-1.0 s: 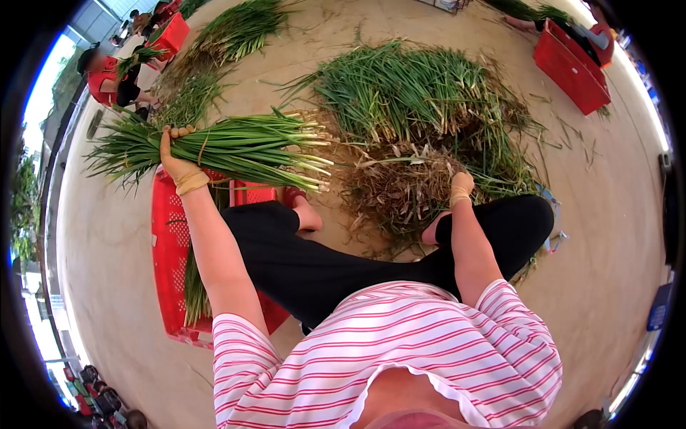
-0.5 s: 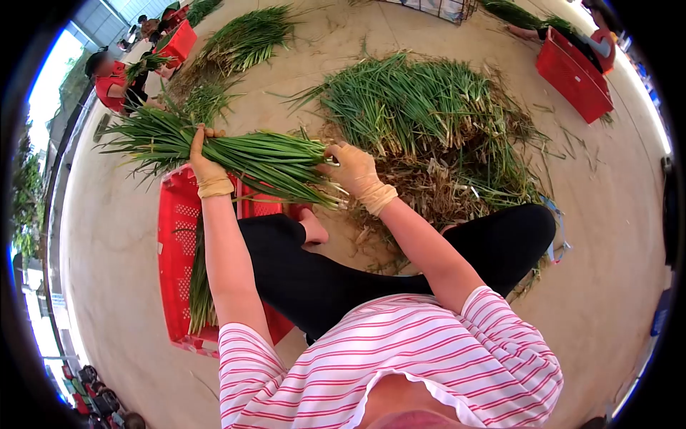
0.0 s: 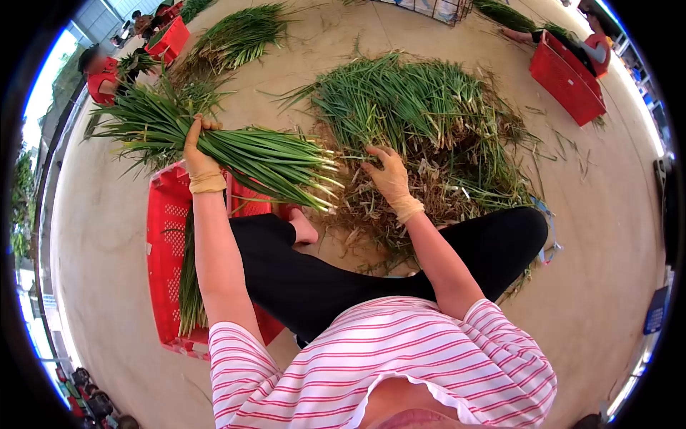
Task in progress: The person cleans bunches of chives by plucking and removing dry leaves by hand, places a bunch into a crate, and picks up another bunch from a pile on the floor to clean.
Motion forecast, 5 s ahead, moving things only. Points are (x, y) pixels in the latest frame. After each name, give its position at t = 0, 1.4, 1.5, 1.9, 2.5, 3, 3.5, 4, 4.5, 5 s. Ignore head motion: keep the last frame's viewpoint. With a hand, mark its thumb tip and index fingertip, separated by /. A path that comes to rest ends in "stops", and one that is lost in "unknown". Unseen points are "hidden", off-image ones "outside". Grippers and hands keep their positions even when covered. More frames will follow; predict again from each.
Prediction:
left hand: (199, 122)/(201, 118) (205, 130)/(207, 121) (203, 132)/(204, 123) (191, 137)/(192, 129) (199, 135)/(200, 129) (193, 137)/(194, 130) (197, 136)/(198, 130) (191, 139)/(191, 132) (192, 140)/(192, 133) (187, 145)/(188, 138)
right hand: (366, 164)/(371, 149) (335, 163)/(336, 162) (348, 165)/(349, 163) (408, 161)/(400, 166) (336, 161)/(331, 160) (354, 156)/(349, 153) (332, 168)/(330, 162) (413, 153)/(408, 151) (342, 163)/(357, 147) (362, 146)/(366, 151)

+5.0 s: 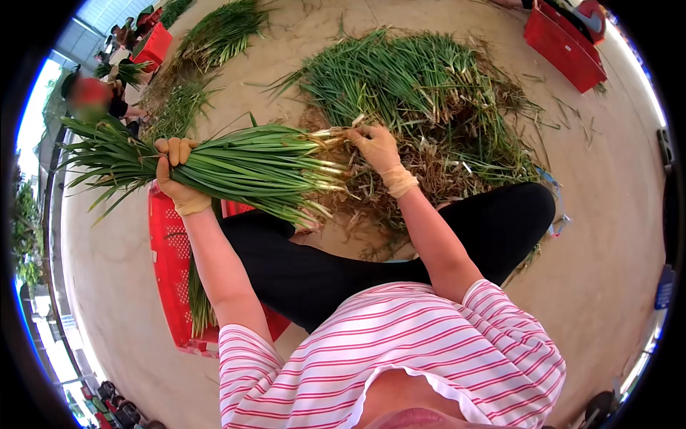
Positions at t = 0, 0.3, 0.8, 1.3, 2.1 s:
left hand: (164, 163)/(164, 154) (187, 158)/(190, 147) (180, 159)/(179, 151) (178, 161)/(177, 154) (184, 152)/(185, 147)
right hand: (347, 132)/(354, 136) (335, 131)/(329, 142) (413, 137)/(413, 146) (327, 149)/(319, 153) (405, 170)/(412, 167)

